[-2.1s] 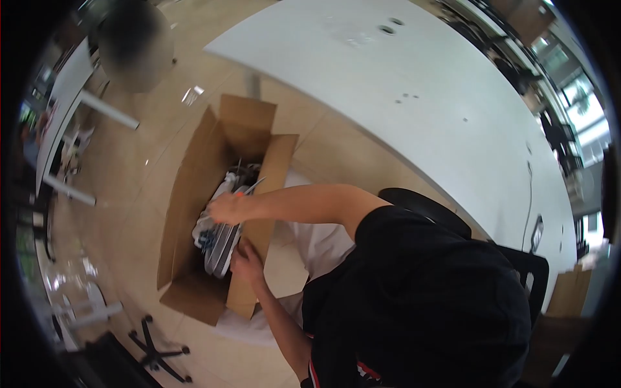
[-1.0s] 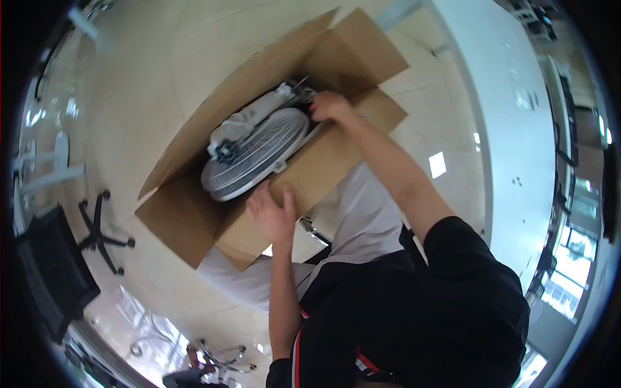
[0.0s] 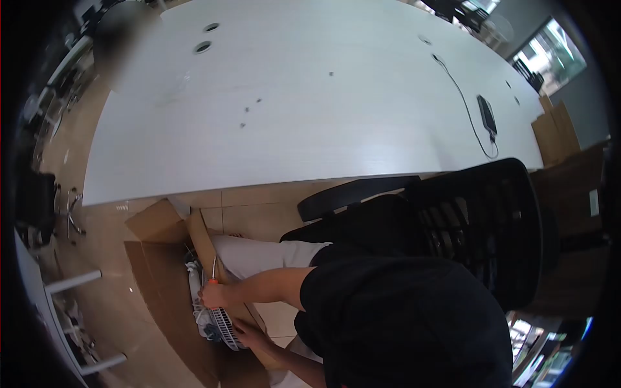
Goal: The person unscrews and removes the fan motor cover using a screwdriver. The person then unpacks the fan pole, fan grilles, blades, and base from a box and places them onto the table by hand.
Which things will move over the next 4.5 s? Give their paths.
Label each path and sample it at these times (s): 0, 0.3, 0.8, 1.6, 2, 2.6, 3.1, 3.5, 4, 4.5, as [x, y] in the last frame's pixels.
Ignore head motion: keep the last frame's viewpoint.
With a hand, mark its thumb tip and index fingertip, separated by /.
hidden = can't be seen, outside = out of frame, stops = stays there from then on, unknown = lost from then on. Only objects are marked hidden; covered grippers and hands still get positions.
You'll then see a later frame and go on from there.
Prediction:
orange and blue screwdriver: [213, 283] [216, 282] [221, 280] [221, 290] [220, 291] [220, 291] [208, 293] [178, 261] [196, 251] [201, 258]
right hand: [215, 302]/[211, 299] [216, 303]/[214, 299] [220, 302]/[216, 298] [222, 300]/[212, 298] [221, 301]/[212, 300] [220, 303]/[211, 300] [213, 297]/[208, 292] [186, 268]/[187, 262] [198, 259]/[197, 255] [207, 263]/[206, 257]

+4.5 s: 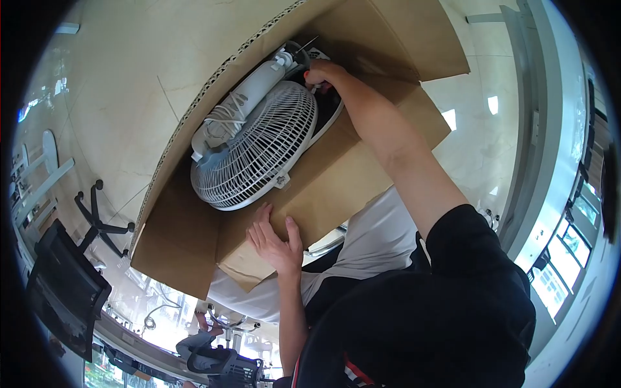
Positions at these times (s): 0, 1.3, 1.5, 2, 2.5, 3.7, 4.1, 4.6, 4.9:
orange and blue screwdriver: [310, 77] [288, 179] [287, 183] [286, 187] [286, 176] [287, 175] [286, 174] [291, 171] [294, 169]
right hand: [309, 90]/[313, 83] [277, 190]/[278, 176] [279, 195]/[277, 182] [279, 196]/[272, 186] [286, 188]/[279, 178] [286, 186]/[280, 177] [285, 187]/[280, 176] [286, 183]/[282, 172] [285, 183]/[281, 172]

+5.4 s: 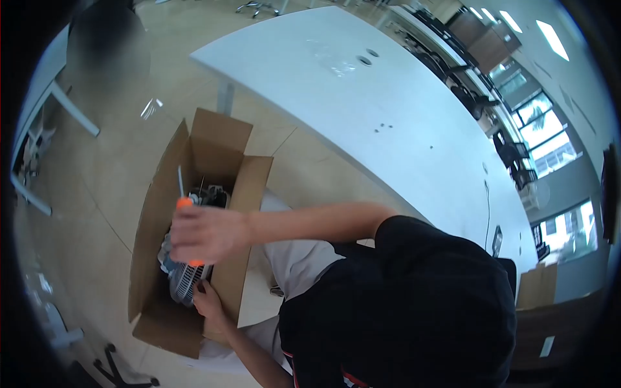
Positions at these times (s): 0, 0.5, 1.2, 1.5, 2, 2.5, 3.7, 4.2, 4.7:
orange and blue screwdriver: [186, 215] [333, 48] [352, 61] [342, 60] stops
blue-gray star knob: [170, 264] [170, 264] [170, 264] [170, 264] [170, 264] [172, 260] [185, 221] [207, 105] [341, 78]
left hand: [203, 281]/[200, 281] [205, 283]/[200, 283] [230, 270]/[210, 273] [229, 264]/[210, 270] [227, 267]/[219, 273] [224, 266]/[214, 271] [193, 275]/[192, 275] [192, 275]/[196, 274] [194, 274]/[197, 273]
right hand: [188, 257]/[184, 251] [305, 59]/[310, 53] [327, 59]/[332, 55] [250, 75]/[248, 64] [190, 259]/[175, 238] [180, 258]/[166, 240] [183, 220]/[188, 221] [208, 114]/[210, 118] [346, 87]/[350, 84]

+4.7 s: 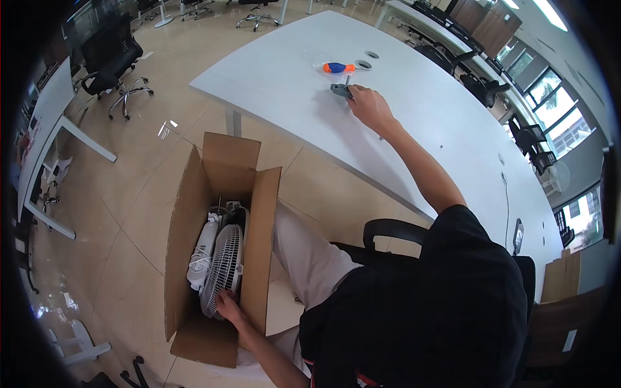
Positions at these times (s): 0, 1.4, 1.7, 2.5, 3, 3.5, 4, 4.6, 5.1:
blue-gray star knob: [343, 90] [349, 103] stops
white fan motor with pole and cord: [205, 247] [205, 247] [205, 247] [206, 240] [207, 233] [207, 232] [211, 231] [226, 252] [239, 198]
left hand: [220, 290]/[223, 289] [202, 289]/[192, 299] [195, 268]/[184, 282] [199, 261]/[197, 269] [198, 243]/[193, 246] [197, 238]/[193, 240] [203, 253]/[192, 250] [269, 329]/[244, 328] [328, 348]/[272, 341]
right hand: [349, 99]/[353, 95] [244, 285]/[242, 277] [244, 283]/[241, 275] [210, 242]/[211, 240] [209, 220]/[217, 228] [203, 221]/[210, 231] [207, 217]/[209, 229] [215, 245]/[214, 254] [285, 245]/[238, 230]

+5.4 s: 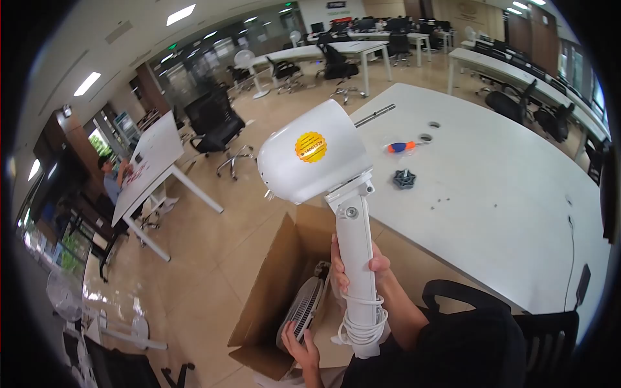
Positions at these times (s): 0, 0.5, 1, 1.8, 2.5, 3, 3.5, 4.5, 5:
white fan motor with pole and cord: [352, 223] [408, 195] [513, 209] [533, 221] [534, 220] [538, 202] [539, 198] [484, 212] [484, 212]
left hand: [308, 331]/[293, 322] [318, 331]/[310, 320] [314, 333]/[310, 319] [315, 330]/[311, 321] [315, 329]/[313, 319] [316, 329]/[313, 318] [316, 328]/[313, 319] [336, 331]/[317, 322] [328, 338]/[313, 328]
right hand: [373, 266]/[332, 240] [442, 242]/[398, 209] [538, 187]/[516, 179] [548, 197]/[532, 198] [545, 200]/[530, 201] [540, 183]/[527, 186] [531, 174]/[531, 182] [433, 157]/[427, 145] [299, 330]/[284, 318]

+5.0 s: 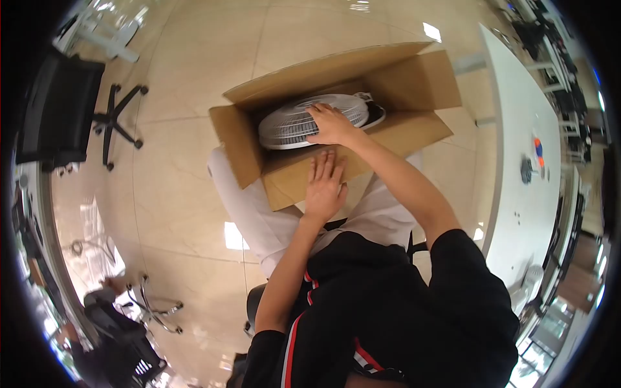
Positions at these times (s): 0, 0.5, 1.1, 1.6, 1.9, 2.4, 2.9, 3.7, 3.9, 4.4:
white rear fan grille: [310, 115] [311, 111] [311, 111] [316, 107] [323, 103] [374, 126] [416, 48] outside [506, 34] [576, 184]
left hand: [343, 184]/[342, 159] [291, 128]/[280, 127] [272, 126]/[262, 132] [281, 127]/[268, 131] [285, 122]/[273, 120] [296, 141]/[294, 133] [298, 132]/[301, 130] [325, 152]/[319, 142] [344, 168]/[329, 147] [344, 174]/[330, 147]
right hand: [315, 140]/[311, 112] [307, 150]/[307, 112] [309, 128]/[308, 98] [333, 98]/[315, 87] [346, 98]/[326, 86] [450, 143]/[449, 127] [532, 164]/[539, 155] [498, 170]/[498, 146] [537, 195]/[537, 166] [563, 241]/[564, 228]

